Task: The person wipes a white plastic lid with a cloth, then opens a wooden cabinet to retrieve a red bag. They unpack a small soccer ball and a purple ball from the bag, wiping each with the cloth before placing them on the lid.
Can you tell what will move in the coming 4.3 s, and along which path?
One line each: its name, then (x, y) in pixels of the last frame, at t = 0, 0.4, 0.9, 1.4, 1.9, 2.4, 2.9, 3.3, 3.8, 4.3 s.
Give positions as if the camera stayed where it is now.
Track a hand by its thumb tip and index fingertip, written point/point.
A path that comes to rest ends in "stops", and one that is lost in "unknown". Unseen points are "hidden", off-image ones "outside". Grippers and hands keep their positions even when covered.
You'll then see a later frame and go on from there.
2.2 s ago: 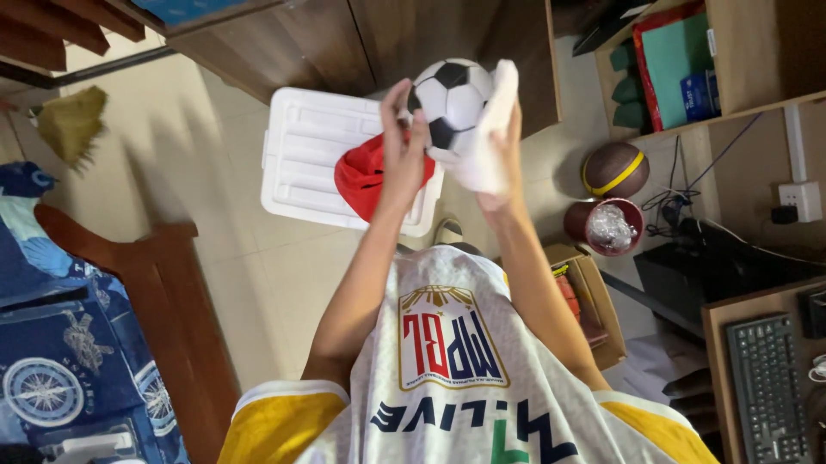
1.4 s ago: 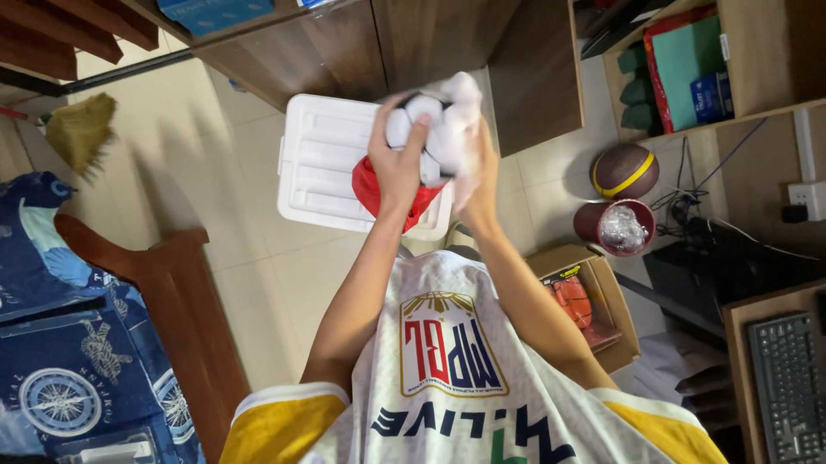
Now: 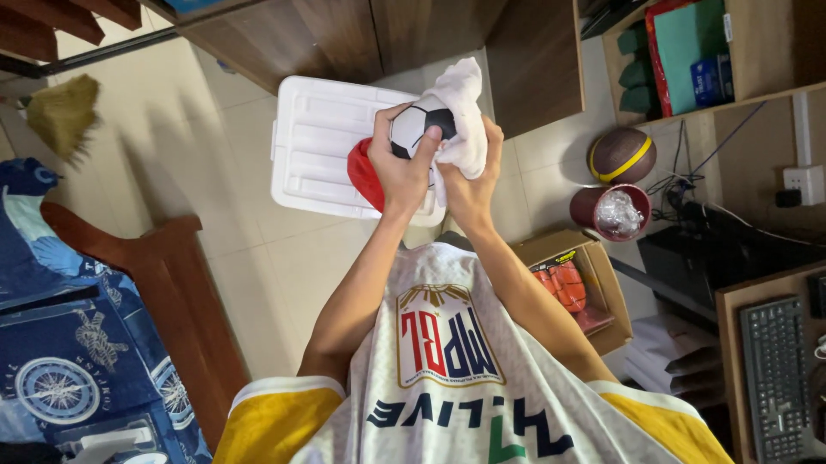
small black and white soccer ball: (425, 133) (421, 132) (433, 149) (419, 141) (402, 145) (405, 142) (393, 158) (415, 160) (420, 166) (418, 183)
white cloth with orange stripes: (462, 116) (458, 111) (455, 100) (455, 107) (453, 93) (447, 106) (458, 123) (456, 142) (462, 150) (439, 170)
left hand: (436, 129)/(415, 111) (435, 133)/(410, 103) (423, 144)/(400, 100) (440, 165)/(405, 114) (411, 156)/(389, 112) (396, 156)/(373, 100) (367, 137)/(368, 127) (392, 136)/(394, 128) (400, 144)/(405, 140) (410, 178)/(403, 162)
right hand: (441, 157)/(474, 118) (445, 157)/(475, 113) (470, 121)/(435, 124) (448, 141)/(441, 124) (455, 134)/(447, 129) (430, 147)/(430, 135) (480, 120)/(454, 129) (429, 174)/(437, 152) (435, 165)/(451, 138) (431, 196)/(449, 160)

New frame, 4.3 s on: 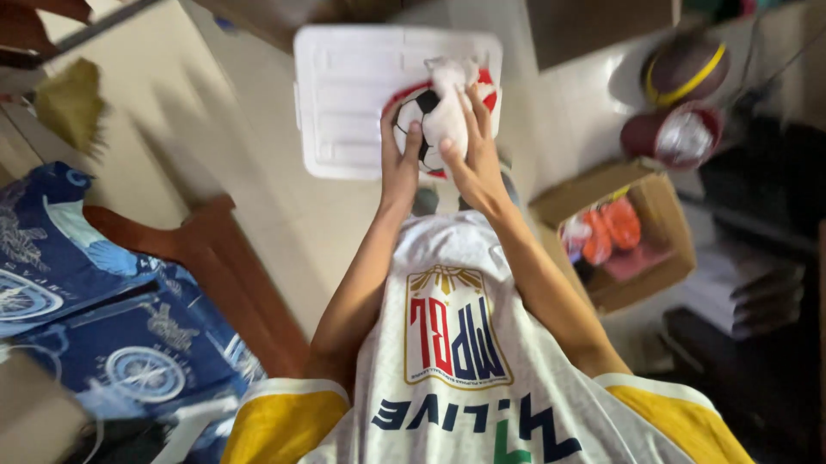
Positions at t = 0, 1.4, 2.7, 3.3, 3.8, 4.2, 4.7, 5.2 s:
small black and white soccer ball: (422, 130) (359, 143) (223, 87) stops
white cloth with orange stripes: (447, 110) (425, 158) (433, 182) (364, 144) (371, 151) (438, 139) (429, 136) (428, 137)
red fabric bag: (458, 103) (458, 103) (381, 139) (336, 134) (333, 140) (350, 141) (348, 144) (342, 158)
left hand: (413, 124)/(404, 103) (391, 164)/(356, 146) (391, 192)/(395, 188) (326, 177)/(322, 136) (313, 163)/(290, 129) (320, 125)/(316, 125) (348, 170)/(321, 153) (337, 186)/(337, 175)
right hand: (439, 144)/(457, 95) (416, 140)/(386, 143) (426, 154)/(432, 153) (371, 130)/(363, 112) (371, 131)/(362, 107) (399, 155)/(382, 143) (380, 145)/(384, 137) (386, 159)/(373, 133)

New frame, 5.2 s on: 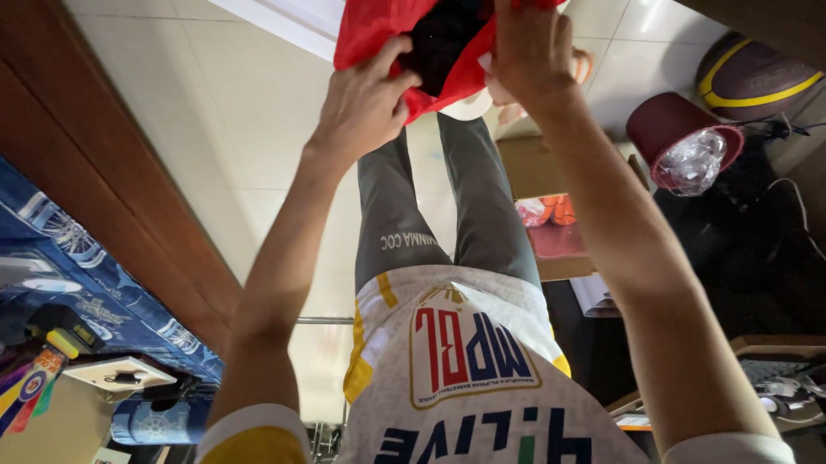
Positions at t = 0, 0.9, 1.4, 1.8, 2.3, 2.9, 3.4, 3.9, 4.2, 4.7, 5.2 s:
white cloth with orange stripes: (574, 70) (590, 83) (618, 101) (627, 96) (531, 123) (539, 109) (543, 97) (573, 54) (532, 57) (500, 58) (510, 62)
red fabric bag: (432, 45) (454, 47) (443, 41) (442, 39) (445, 25) (463, 19) (475, 22) (460, 5) stops
blue-purple ball with white pattern: hidden hidden (526, 5) (526, 5) (526, 5) (519, 11) (503, 18) (519, 15) (517, 32) hidden hidden
left hand: (402, 92)/(414, 76) (417, 77)/(429, 61) outside outside (485, 53)/(518, 15) (490, 22)/outside (458, 26)/outside (489, 70)/outside (497, 93)/(500, 2) (488, 76)/(494, 11) (478, 56)/(472, 9)
right hand: (484, 65)/(489, 10) (510, 86)/(513, 79) (526, 89)/(535, 88) (521, 82)/(534, 75) (532, 76)/(534, 75) (551, 63)/(554, 53) (564, 56)/(570, 13) (628, 36)/(610, 17) (590, 45)/(564, 21) (546, 33)/(526, 19) (526, 35)/(536, 16)

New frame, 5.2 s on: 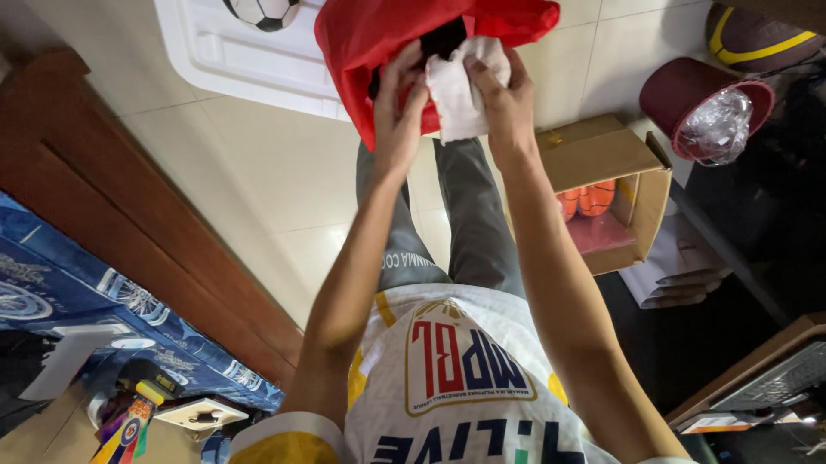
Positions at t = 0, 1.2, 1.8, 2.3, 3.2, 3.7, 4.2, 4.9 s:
small black and white soccer ball: (263, 9) (263, 9) (263, 9) (263, 9) (263, 9) (263, 9) (280, 27) (427, 97)
white cloth with orange stripes: (465, 88) (448, 80) (485, 55) (483, 48) (417, 84) (310, 174) (339, 189) (386, 214)
red fabric bag: (413, 49) (429, 53) (442, 43) (440, 48) (448, 44) (438, 44) (413, 55) (449, 81)
left hand: (434, 88)/(420, 48) (464, 67)/(444, 46) (484, 51)/(483, 3) (472, 46)/(474, 12) (418, 76)/(408, 48) (376, 143)/(373, 129) (366, 142)/(354, 125) (399, 164)/(369, 89)
right hand: (470, 62)/(481, 41) (498, 68)/(505, 31) (550, 86)/(572, 31) (523, 62)/(533, 43) (494, 62)/(536, 38) (329, 82)/(321, 39) (307, 50)/(270, 2) (466, 102)/(455, 88)

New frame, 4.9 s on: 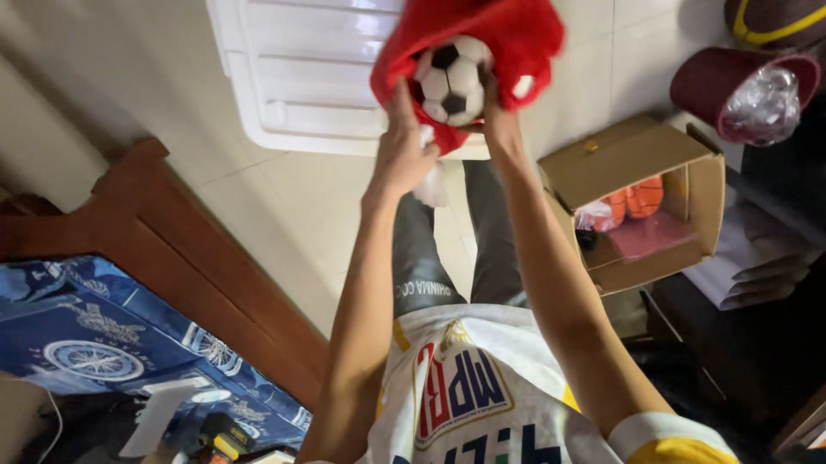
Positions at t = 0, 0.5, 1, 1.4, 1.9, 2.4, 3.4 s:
small black and white soccer ball: (452, 81) (432, 112) (472, 70) hidden hidden hidden hidden
white cloth with orange stripes: (429, 180) (452, 215) (457, 184) (580, 190) (549, 183) (404, 69) (405, 79)
red fabric bag: (471, 58) (448, 61) (473, 63) (517, 58) (528, 53) (512, 37) (560, 51)
left hand: (433, 149)/(398, 80) (431, 176)/(377, 124) (437, 172)/(423, 138) (523, 166)/(495, 124) (491, 159)/(485, 150) (448, 86)/(434, 18) (539, 114)/(548, 114)
right hand: (489, 79)/(477, 73) (461, 76)/(452, 78) (496, 77)/(491, 63) (538, 54)/(566, 26) outside (567, 29)/outside (591, 106)/(594, 71)

